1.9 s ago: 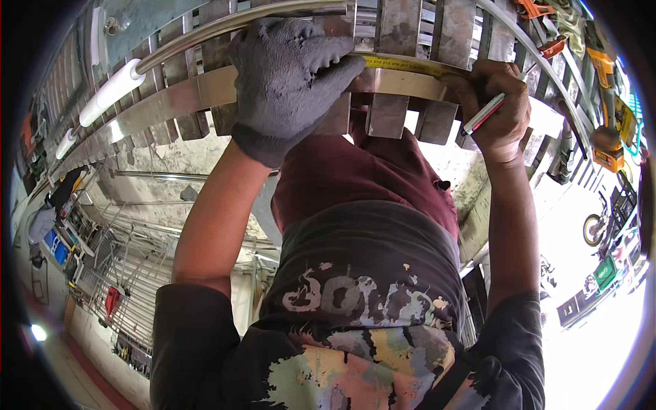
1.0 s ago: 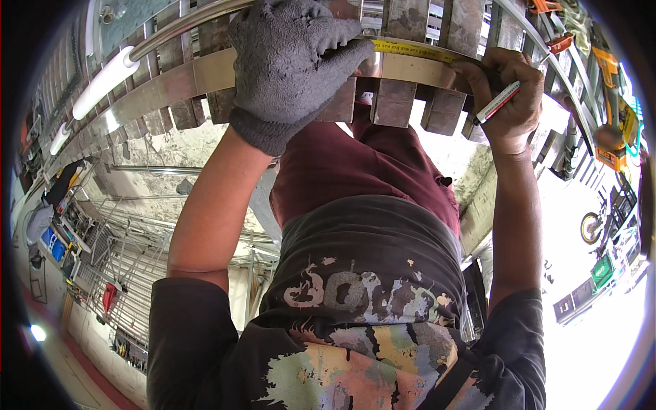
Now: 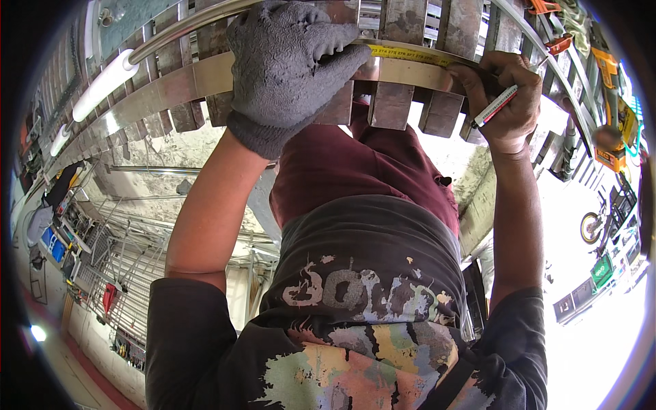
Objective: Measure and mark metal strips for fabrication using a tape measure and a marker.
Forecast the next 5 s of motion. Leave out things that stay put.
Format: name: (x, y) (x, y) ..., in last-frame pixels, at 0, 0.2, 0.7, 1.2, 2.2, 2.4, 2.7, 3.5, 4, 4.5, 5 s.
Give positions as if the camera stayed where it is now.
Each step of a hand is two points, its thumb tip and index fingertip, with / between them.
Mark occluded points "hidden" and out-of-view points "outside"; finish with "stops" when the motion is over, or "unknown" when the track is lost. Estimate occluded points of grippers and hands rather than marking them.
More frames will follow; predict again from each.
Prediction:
yellow measuring tape strip: (406, 53) (406, 53) (405, 53) (401, 55) (564, 43) (561, 34) (561, 34) (561, 34) (476, 9) hidden hidden
white marker pen: (500, 101) (500, 102) (499, 103) (491, 101) (597, 271) (578, 364) outside (382, 135) (469, 23) (638, 216) (637, 244)
left hand: (364, 53)/(355, 40) (364, 49)/(354, 38) (364, 52)/(354, 38) (344, 54)/(343, 17) (409, 351)/(431, 384) (397, 325)/(435, 355) (326, 372)/outside (221, 405)/outside (139, 194)/(73, 85) unknown

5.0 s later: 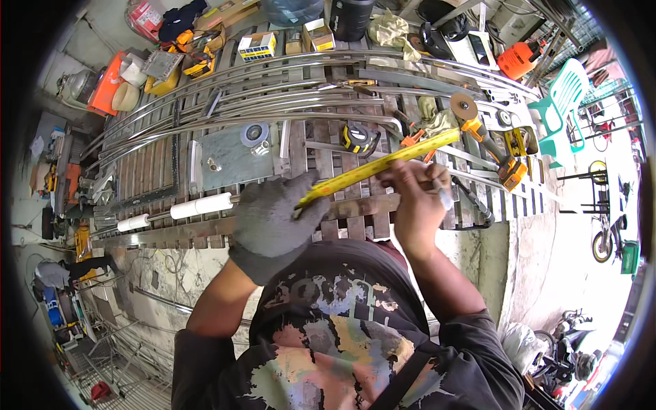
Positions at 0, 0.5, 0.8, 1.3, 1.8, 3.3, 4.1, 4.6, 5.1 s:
yellow measuring tape strip: (379, 166) (329, 196) (323, 192) (323, 186) (311, 183) stops
white marker pen: (441, 191) (420, 175) (396, 178) (387, 182) (372, 179) (354, 200) (356, 186) (359, 185) (372, 186)
left hand: (323, 204)/(315, 179) (287, 215)/(280, 174) (318, 202)/(321, 182) (316, 200)/(327, 186) (316, 202)/(325, 188) stops
right hand: (398, 165)/(425, 171) (386, 179)/(399, 173) (371, 184)/(384, 180) (380, 176)/(386, 175) (356, 175)/(357, 165) (341, 193)/(340, 181) (337, 180)/(344, 164) (340, 177)/(346, 163) (359, 164)/(364, 152)

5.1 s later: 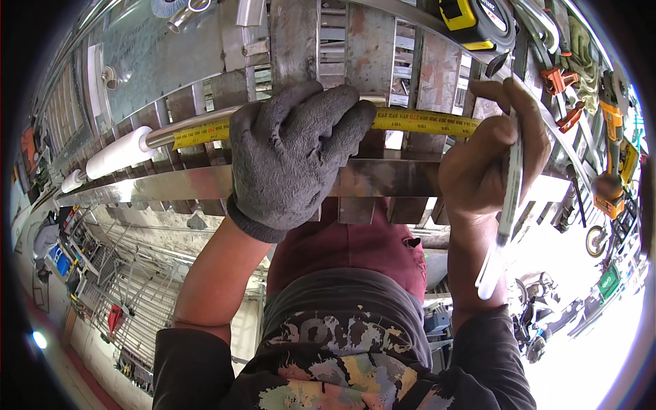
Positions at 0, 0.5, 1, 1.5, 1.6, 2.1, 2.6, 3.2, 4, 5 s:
yellow measuring tape strip: (333, 117) (332, 117) (333, 116) (332, 117) (332, 117) (333, 119) (334, 119) (334, 119) (433, 139) (568, 74)
white marker pen: (509, 195) (522, 163) (506, 94) (492, 68) (491, 66) (485, 68) (485, 69) (523, 120) (519, 257) (593, 163)
left hand: (335, 141)/(361, 109) (337, 138)/(361, 106) (337, 139)/(362, 108) (341, 141)/(363, 106) (341, 140)/(364, 106) (341, 140)/(363, 108) (341, 143)/(367, 108) (338, 140)/(364, 109) (338, 221)/(334, 222) (300, 225)/(290, 195)
right hand: (503, 114)/(508, 75) (504, 90)/(505, 70) (431, 90)/(429, 74) (411, 89)/(410, 80) (413, 88)/(409, 84) (411, 87)/(402, 87) (407, 86)/(406, 88) (471, 85)/(471, 55) (520, 209)/(533, 236) (585, 148)/(597, 135)

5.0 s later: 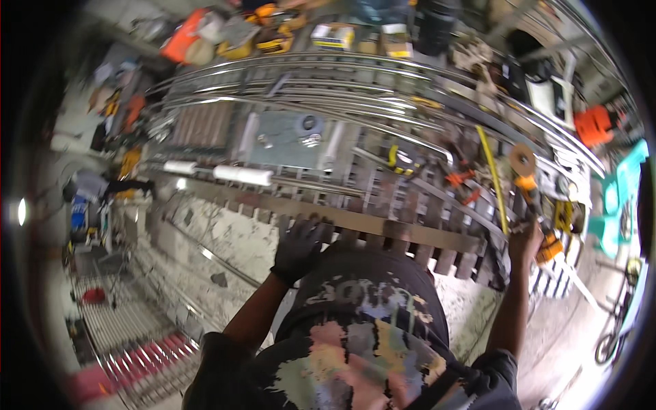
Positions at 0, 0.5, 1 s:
yellow measuring tape strip: (493, 176) (490, 166) (491, 163)
white marker pen: (527, 231) (500, 223) (501, 200)
left hand: (319, 244)/(320, 225) (316, 235)/(319, 224) (299, 210)/(305, 195)
right hand: (516, 223)/(526, 209) (501, 224)/(501, 210) (502, 199)/(504, 191)

